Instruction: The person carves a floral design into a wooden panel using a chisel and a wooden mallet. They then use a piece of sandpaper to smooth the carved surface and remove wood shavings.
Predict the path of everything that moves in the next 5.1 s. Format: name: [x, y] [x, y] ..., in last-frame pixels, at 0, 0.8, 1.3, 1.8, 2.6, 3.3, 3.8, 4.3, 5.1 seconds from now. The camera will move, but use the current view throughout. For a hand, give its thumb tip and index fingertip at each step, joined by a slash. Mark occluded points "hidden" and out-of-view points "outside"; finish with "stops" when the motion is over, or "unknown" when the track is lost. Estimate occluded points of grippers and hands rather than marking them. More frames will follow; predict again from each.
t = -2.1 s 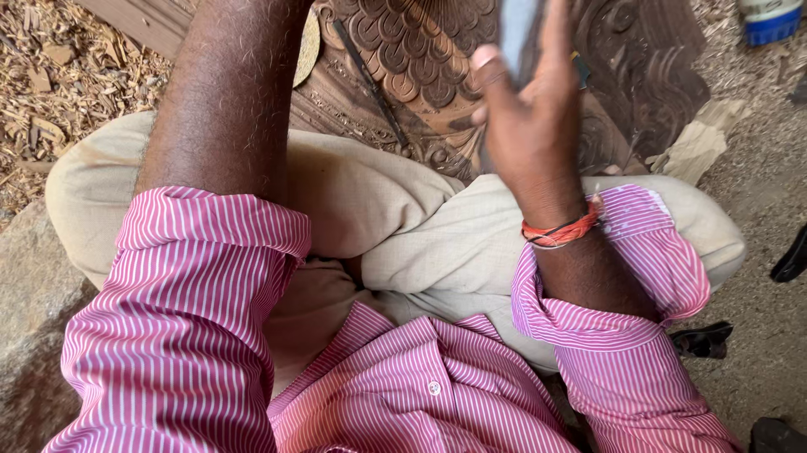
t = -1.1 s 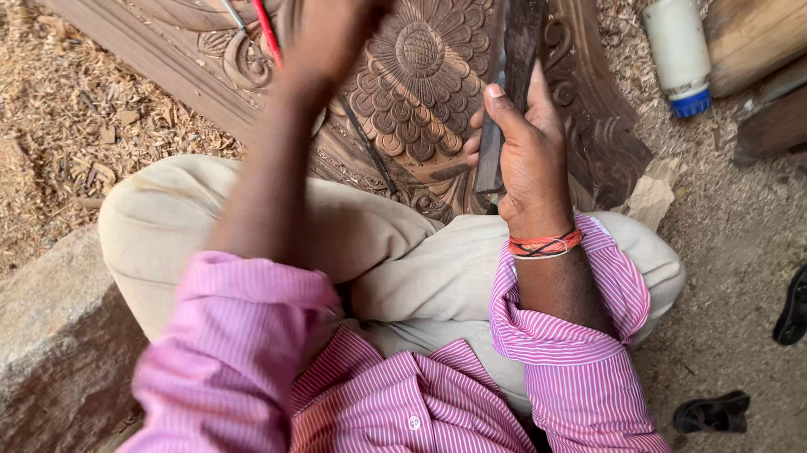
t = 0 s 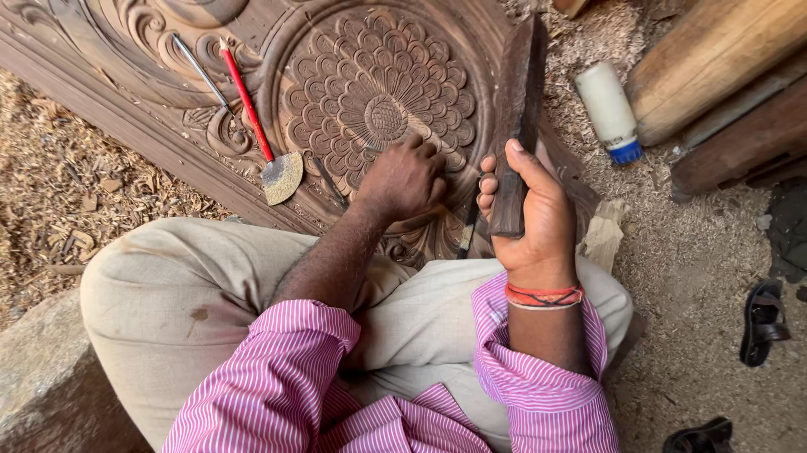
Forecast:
dark wooden mallet: [518, 120] [621, 135] [622, 138] [561, 138] [543, 146] [534, 145] stops
thin steel chisel: hidden [271, 145] [295, 121] [300, 121] [313, 121] [317, 120] [318, 121] [313, 121] [285, 128]
left hand: [442, 179]/[428, 170] [279, 132]/[260, 123] [300, 116]/[287, 104] [301, 119]/[290, 104] [310, 119]/[301, 105] [324, 118]/[314, 103] [315, 118]/[314, 105] [320, 119]/[307, 105] [282, 116]/[279, 115]
right hand: [519, 145]/[513, 143] [615, 149]/[604, 147] [619, 143]/[611, 136] [582, 148]/[567, 153] [560, 151]/[546, 151] [551, 152]/[537, 157] [548, 153]/[535, 158] [544, 151]/[531, 155] [544, 148]/[534, 149]

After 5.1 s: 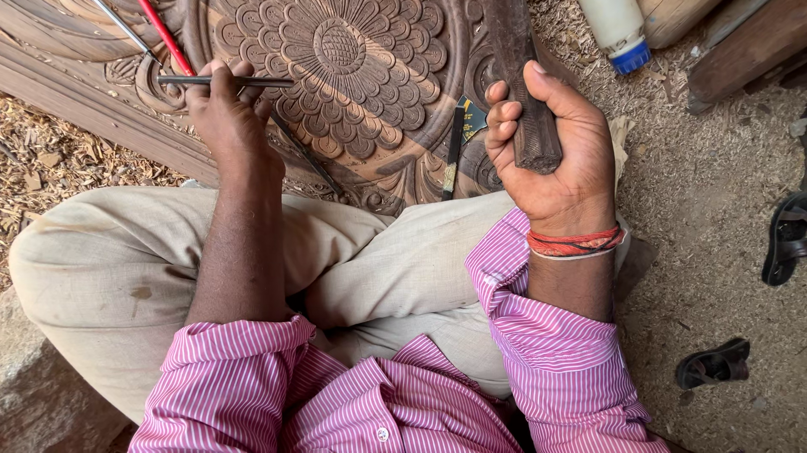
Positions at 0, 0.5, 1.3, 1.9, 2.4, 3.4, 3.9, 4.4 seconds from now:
dark wooden mallet: [520, 65] [514, 69] [510, 67] [543, 65] [480, 107] [459, 136] [443, 141] [438, 143]
thin steel chisel: [227, 81] [242, 76] [398, 138] [421, 105] [401, 100] [399, 96] [395, 98] [392, 96]
left hand: [219, 66]/[217, 65] [229, 63]/[230, 57] [380, 132]/[400, 126] [436, 142]/[445, 130] [439, 141]/[440, 125] [435, 142]/[438, 122] stops
right hand: [541, 68]/[528, 70] [536, 67]/[524, 69] [534, 65]/[516, 69] [560, 76]/[549, 84] [439, 148]/[482, 114] [400, 167]/[470, 151] [395, 163]/[462, 145] [391, 163]/[461, 146]

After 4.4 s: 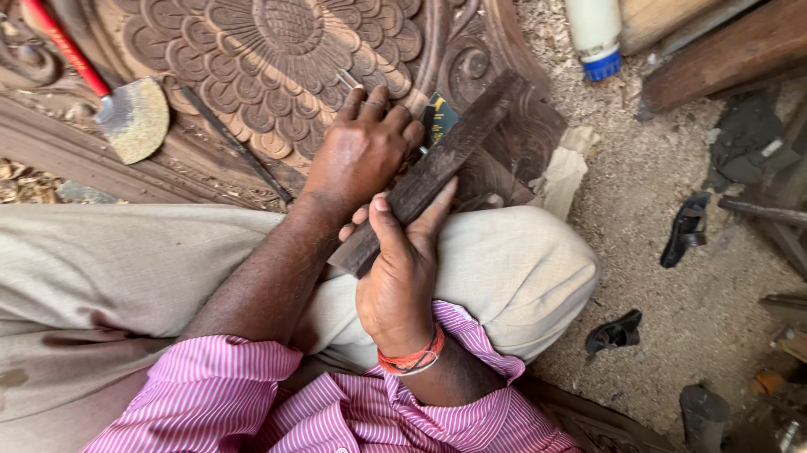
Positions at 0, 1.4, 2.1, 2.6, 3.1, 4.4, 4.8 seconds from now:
dark wooden mallet: [432, 170] [751, 303] [617, 53] [633, 33] [654, 62] [617, 81] [609, 72]
thin steel chisel: [354, 87] [54, 123] [78, 93] [69, 106] [72, 96] [144, 75] [170, 79]
left hand: [406, 141]/[412, 122] [1, 93]/outside [100, 105]/outside [53, 108]/[22, 77] [102, 100]/[39, 67] [157, 81]/[142, 54] [184, 90]/[174, 64]
right hand: [386, 201]/[450, 166] [656, 342]/outside [571, 43]/[593, 55] [587, 28]/[633, 21] [651, 35]/[676, 24] [676, 59]/[600, 59] [667, 47]/[595, 50]

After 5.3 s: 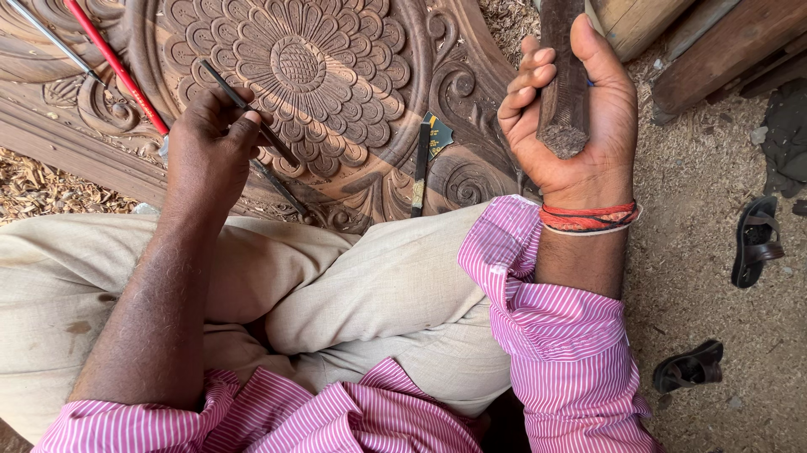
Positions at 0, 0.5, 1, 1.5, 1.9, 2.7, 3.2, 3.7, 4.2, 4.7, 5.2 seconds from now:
dark wooden mallet: [564, 57] [562, 55] [549, 45] [474, 50] [483, 31] [465, 73] stops
thin steel chisel: [250, 113] [251, 114] [256, 123] [188, 130] [99, 189] [110, 196] [106, 181] [110, 131] [171, 198] stops
folded beige sandpaper: hidden hidden hidden hidden [579, 172] [579, 172] [579, 172] [579, 172] [579, 172] [553, 149] [523, 32]
left hand: [252, 114]/[250, 99] [261, 123]/[253, 97] [271, 128]/[264, 99] [207, 111]/[198, 88] [116, 147]/[115, 146] [165, 156]/[137, 142] [170, 161]/[141, 143] [162, 116]/[167, 108] [209, 118]/[201, 105] [179, 134]/[172, 108] [241, 139]/[234, 112]
right hand: [593, 20]/[539, 40] [578, 23]/[534, 39] [535, 51]/[529, 47] [468, 71]/[469, 34] [465, 87]/[495, 65] [422, 160]/[449, 160] [433, 130]/[449, 120] [533, 40]/[530, 33] [602, 85]/[613, 55] [574, 154]/[593, 148] [534, 42]/[523, 0]

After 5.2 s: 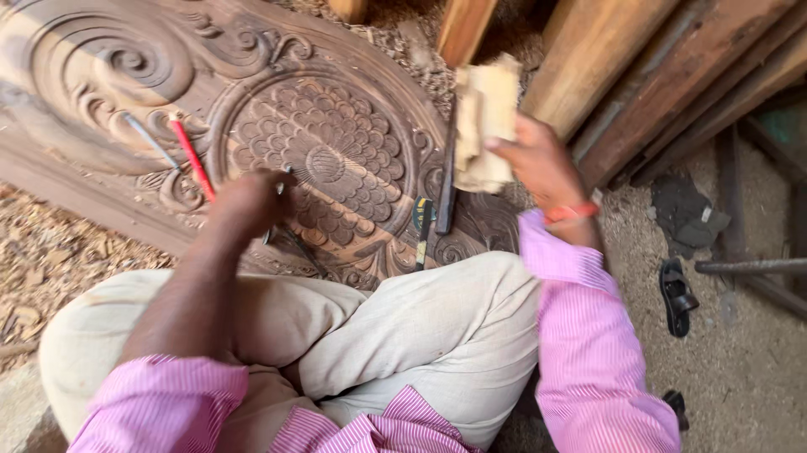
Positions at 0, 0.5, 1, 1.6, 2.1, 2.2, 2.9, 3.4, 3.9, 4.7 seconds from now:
folded beige sandpaper: [485, 126] [376, 139] [351, 135] [368, 125] [329, 166] [327, 153] [342, 168] [305, 148] [320, 124] [293, 123]
left hand: [291, 202]/[288, 186] [309, 182]/[303, 186] [340, 177]/[325, 162] [260, 145]/[252, 130] [284, 218]/[270, 213] [276, 216]/[266, 214] [277, 219]/[248, 218] [264, 221]/[255, 217] stops
right hand: [491, 141]/[482, 122] [382, 166]/[381, 150] [350, 168]/[346, 159] [361, 144]/[362, 140] [340, 171]/[340, 160] [334, 168]/[337, 163] [335, 179]/[344, 164] [319, 156]/[326, 145] [323, 126]/[329, 127] [299, 143]/[300, 135]

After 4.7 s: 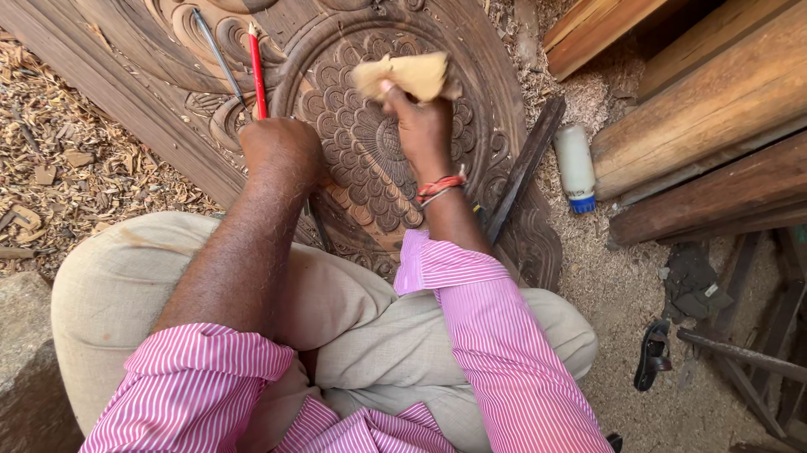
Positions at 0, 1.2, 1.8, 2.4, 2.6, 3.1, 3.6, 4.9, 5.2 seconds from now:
folded beige sandpaper: [403, 77] [449, 166] [419, 178] [449, 157] [488, 159] [453, 153] [485, 131] [465, 118] [466, 111]
left hand: [309, 162]/[294, 151] [359, 106]/[347, 96] [336, 115]/[325, 102] [327, 115]/[314, 103] [331, 118]/[317, 108] [339, 121]/[325, 107] [343, 125]/[331, 112] [355, 134]/[343, 119] [358, 137]/[343, 121]
right hand: [378, 93]/[380, 84] [431, 179]/[438, 165] [425, 186]/[431, 173] [451, 169]/[458, 162] [461, 161]/[470, 158] [460, 161]/[471, 152] [479, 143]/[484, 135] [471, 121]/[480, 112] [473, 114]/[482, 109]

